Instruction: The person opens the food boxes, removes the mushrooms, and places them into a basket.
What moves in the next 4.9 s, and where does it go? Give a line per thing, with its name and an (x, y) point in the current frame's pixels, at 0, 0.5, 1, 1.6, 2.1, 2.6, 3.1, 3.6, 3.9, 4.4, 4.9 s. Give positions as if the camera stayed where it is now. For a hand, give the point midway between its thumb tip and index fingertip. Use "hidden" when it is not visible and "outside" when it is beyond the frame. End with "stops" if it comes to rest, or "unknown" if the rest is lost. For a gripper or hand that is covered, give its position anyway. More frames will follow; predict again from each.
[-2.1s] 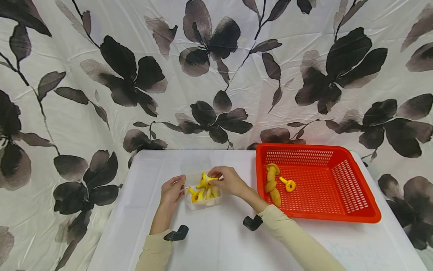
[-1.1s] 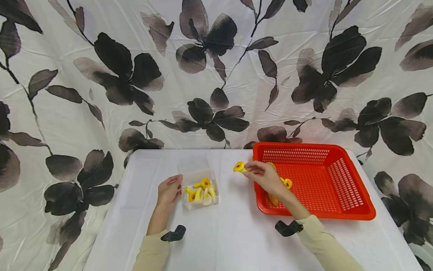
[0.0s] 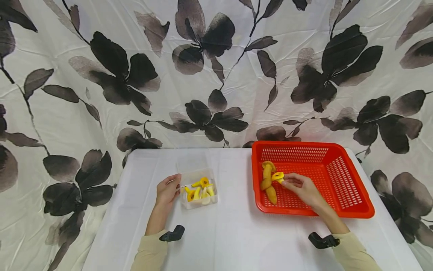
yellow chanterelle mushroom: (278, 178) (280, 187) (280, 195) stops
right hand: (274, 179) (276, 190) (277, 191) (264, 174) (247, 165) (224, 163) (206, 169) (192, 179) (187, 187) (190, 193) (188, 195)

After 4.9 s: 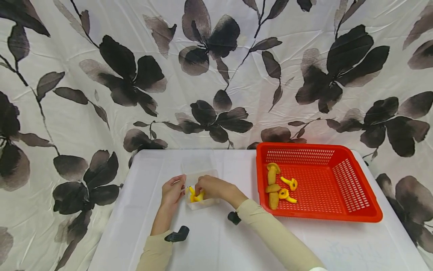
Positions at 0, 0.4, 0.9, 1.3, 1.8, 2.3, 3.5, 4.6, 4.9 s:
yellow chanterelle mushroom: (200, 195) (198, 188) (204, 180) (216, 172) (236, 169) (263, 167) (296, 185) (303, 194) (309, 191)
right hand: (193, 196) (193, 188) (200, 181) (211, 173) (231, 169) (257, 168) (288, 189) (297, 191) (290, 183)

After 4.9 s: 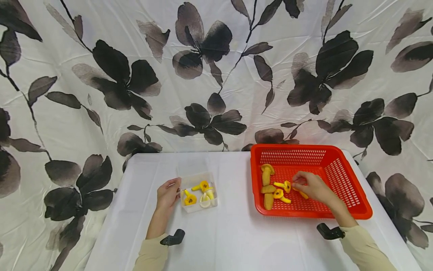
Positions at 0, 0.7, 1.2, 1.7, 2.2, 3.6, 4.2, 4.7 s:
pale-stemmed yellow mushroom: (204, 199) (204, 199) (204, 199) (204, 199) (204, 199) (195, 193) (208, 178) (229, 172)
right hand: (284, 183) (258, 167) (238, 163) (217, 166) (196, 179) (191, 189) (205, 177) (226, 171)

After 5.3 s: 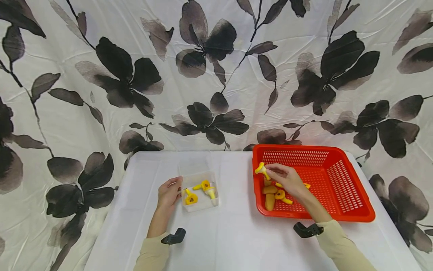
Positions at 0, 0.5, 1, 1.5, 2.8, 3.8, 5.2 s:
pale-stemmed yellow mushroom: (262, 170) (282, 177) (292, 189) (295, 197) stops
right hand: (258, 169) (278, 177) (286, 188) (290, 194) (257, 167) (217, 168) (199, 189)

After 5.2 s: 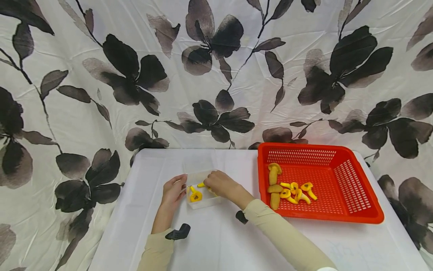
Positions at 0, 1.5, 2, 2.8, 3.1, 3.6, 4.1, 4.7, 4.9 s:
pale yellow and white mushroom: (214, 190) (238, 164) (259, 157) (282, 160) (288, 167) (287, 173) (292, 180) stops
right hand: (203, 187) (235, 158) (256, 152) (278, 155) (283, 162) (282, 168) (279, 163) (262, 156) (253, 156)

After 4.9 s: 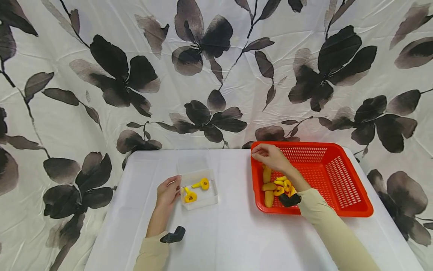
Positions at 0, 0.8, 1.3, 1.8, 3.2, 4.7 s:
yellow chanterelle mushroom: (190, 196) (190, 196) (190, 196) (190, 196) (201, 180) (276, 158)
right hand: (246, 155) (208, 167) (190, 181) (185, 191) (197, 176) (271, 156)

